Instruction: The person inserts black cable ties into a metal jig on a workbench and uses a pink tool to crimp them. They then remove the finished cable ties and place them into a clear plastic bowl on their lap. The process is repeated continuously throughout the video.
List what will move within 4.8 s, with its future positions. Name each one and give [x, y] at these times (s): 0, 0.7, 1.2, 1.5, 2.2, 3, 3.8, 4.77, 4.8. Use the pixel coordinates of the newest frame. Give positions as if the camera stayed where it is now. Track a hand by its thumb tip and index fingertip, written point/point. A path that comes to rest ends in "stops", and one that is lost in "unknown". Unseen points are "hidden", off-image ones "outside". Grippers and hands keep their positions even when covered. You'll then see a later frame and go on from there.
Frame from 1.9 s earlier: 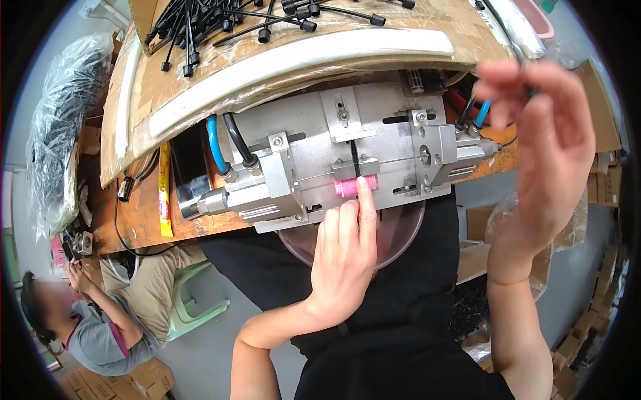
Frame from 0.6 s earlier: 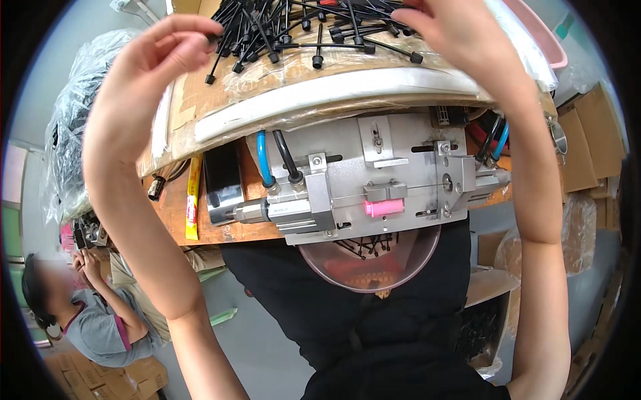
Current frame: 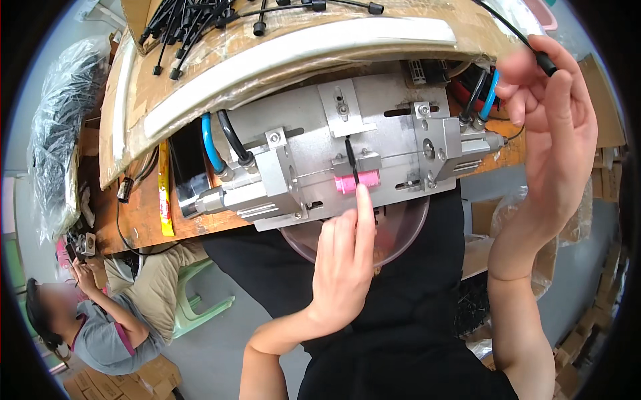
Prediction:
black cable tie: [357, 178] [364, 197] hidden hidden hidden hidden hidden hidden hidden
black cable tie: [516, 32] [371, 179] [344, 197] hidden hidden hidden hidden hidden hidden
black cable tie: hidden hidden [190, 47] [193, 59] [362, 172] hidden hidden hidden hidden
black cable tie: hidden hidden [264, 9] [269, 17] [513, 21] [362, 181] hidden hidden hidden
black cable tie: hidden hidden hidden hidden hidden hidden [276, 18] [245, 29] [246, 30]
left hand: [357, 236]/[362, 188] [346, 253]/[342, 195] [179, 83]/[184, 66] [190, 111]/[197, 76] [355, 229]/[362, 176] [316, 235]/[307, 175] [269, 51]/[276, 38] [217, 72]/[227, 54] [221, 64]/[231, 46]
right hand: [558, 74]/[526, 42] [387, 228]/[377, 184] [369, 88]/[341, 49] outside [509, 77]/[500, 37] [379, 227]/[366, 182] outside unknown

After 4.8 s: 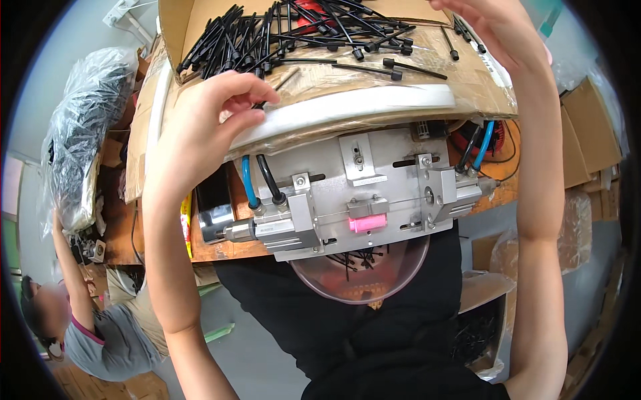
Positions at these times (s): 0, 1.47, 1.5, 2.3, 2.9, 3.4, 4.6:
black cable tie: [278, 86] [327, 93] [326, 93] [369, 214] [368, 241] hidden hidden
black cable tie: hidden [494, 57] [496, 59] [508, 128] [372, 221] [356, 238] hidden
left hand: [256, 114]/[265, 98] [336, 98]/[316, 89] [333, 99]/[314, 90] [364, 262]/[371, 221] [348, 287]/[347, 245] [213, 166]/[219, 137] [361, 269]/[368, 227]
right hand: outside [527, 92]/[507, 70] [528, 93]/[509, 70] [538, 179]/[526, 138] [381, 264]/[377, 225] [324, 154]/[307, 130] [554, 118]/[517, 69]

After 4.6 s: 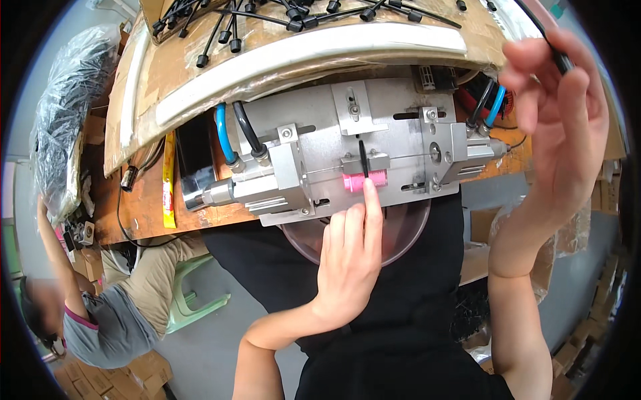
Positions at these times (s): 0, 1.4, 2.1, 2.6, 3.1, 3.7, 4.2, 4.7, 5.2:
black cable tie: hidden [176, 95] [366, 170] hidden hidden hidden hidden hidden hidden
black cable tie: hidden hidden [526, 71] [373, 179] hidden hidden hidden hidden hidden
black cable tie: hidden hidden hidden hidden hidden [281, 80] [366, 170] [364, 231] hidden
black cable tie: hidden hidden hidden hidden hidden hidden [524, 66] [369, 177] hidden
left hand: [360, 234]/[369, 185] [179, 113]/[182, 88] [358, 228]/[368, 175] [333, 242]/[325, 181] outside [296, 170]/[306, 135] [363, 225]/[370, 173] [344, 246]/[341, 195] [287, 42]/[273, 23]
right hand: [583, 79]/[541, 23] outside [493, 157]/[503, 110] [382, 224]/[372, 179] outside outside [502, 136]/[506, 90] [385, 230]/[375, 182] [277, 1]/outside

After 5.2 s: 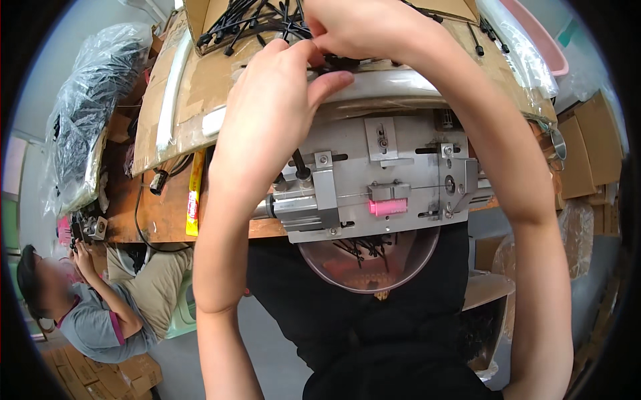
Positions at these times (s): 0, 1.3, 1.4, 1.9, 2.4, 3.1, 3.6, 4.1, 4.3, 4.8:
black cable tie: [319, 70] [385, 198] [383, 197] hidden hidden hidden hidden hidden hidden hidden
black cable tie: hidden hidden [444, 227] [391, 206] hidden hidden hidden hidden hidden hidden
black cable tie: hidden hidden hidden hidden hidden hidden hidden [315, 70] [300, 93] [391, 195]
left hand: [329, 79]/[317, 60] [383, 244]/[392, 201] [376, 249]/[383, 205] [350, 263]/[354, 211] [346, 258]/[361, 271] [453, 241]/[463, 202] [306, 40]/[329, 29] [268, 107]/[276, 94] [290, 184]/[300, 132] [384, 242]/[393, 199]
right hand: [320, 38]/[321, 24] [497, 206]/[505, 172] [434, 233]/[444, 203] [395, 249]/[393, 209] [389, 336]/[383, 323] [512, 158]/[515, 156] [507, 129]/[509, 126] [360, 29]/[365, 31] [368, 5]/outside [554, 123]/[544, 90]

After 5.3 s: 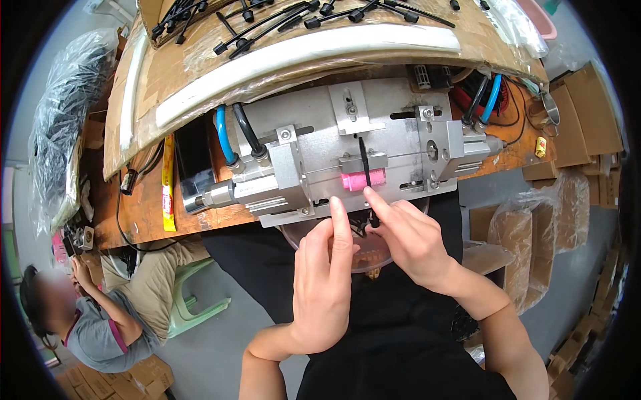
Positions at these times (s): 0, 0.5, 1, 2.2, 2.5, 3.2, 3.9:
black cable tie: hidden [253, 22] [334, 156] hidden hidden hidden hidden
black cable tie: hidden hidden [235, 17] [235, 17] [222, 29] [365, 169] hidden
black cable tie: hidden hidden hidden hidden hidden [515, 36] [367, 177]
left hand: [347, 253]/[338, 199] [222, 48]/[224, 35] [337, 218]/[326, 168] [286, 166]/[274, 108] [226, 63]/[224, 51] [365, 223]/[365, 176] [239, 41]/[239, 21]
right hand: [379, 227]/[371, 186] [332, 7]/outside outside [381, 184]/[365, 136] outside [501, 118]/[503, 77] [374, 222]/[368, 175]

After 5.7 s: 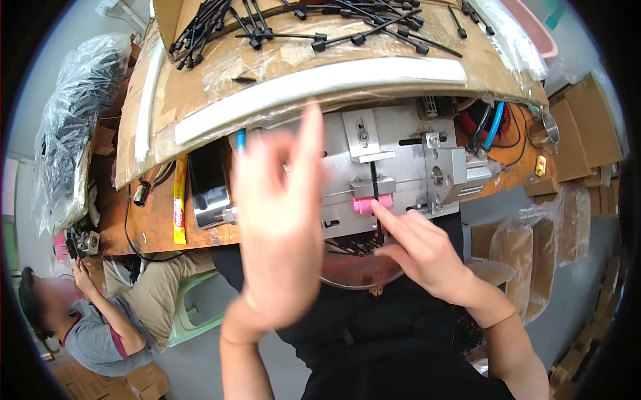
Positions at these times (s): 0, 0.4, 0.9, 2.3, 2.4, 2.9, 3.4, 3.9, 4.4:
black cable tie: [280, 36] [269, 71] [344, 178] hidden hidden hidden hidden hidden hidden
short black plastic piece: [243, 80] [243, 80] [243, 80] hidden hidden hidden [448, 37] [509, 110] [512, 145]
black cable tie: hidden hidden hidden hidden hidden [350, 39] [320, 50] [371, 204] [369, 192]
left hand: [308, 177]/[320, 108] [270, 73]/[267, 61] [346, 241]/[348, 198] [389, 289]/[407, 260] [387, 281]/[405, 257] [302, 54]/[308, 47] [268, 90]/[281, 75] [367, 252]/[373, 212] [367, 241]/[369, 195]
right hand: [389, 247]/[377, 202] [384, 10]/[384, 1] outside [253, 74]/[247, 64] [248, 56]/[248, 55] [473, 47]/[468, 32] [459, 32]/[447, 25] [529, 108]/[512, 90] [530, 147]/[518, 127]

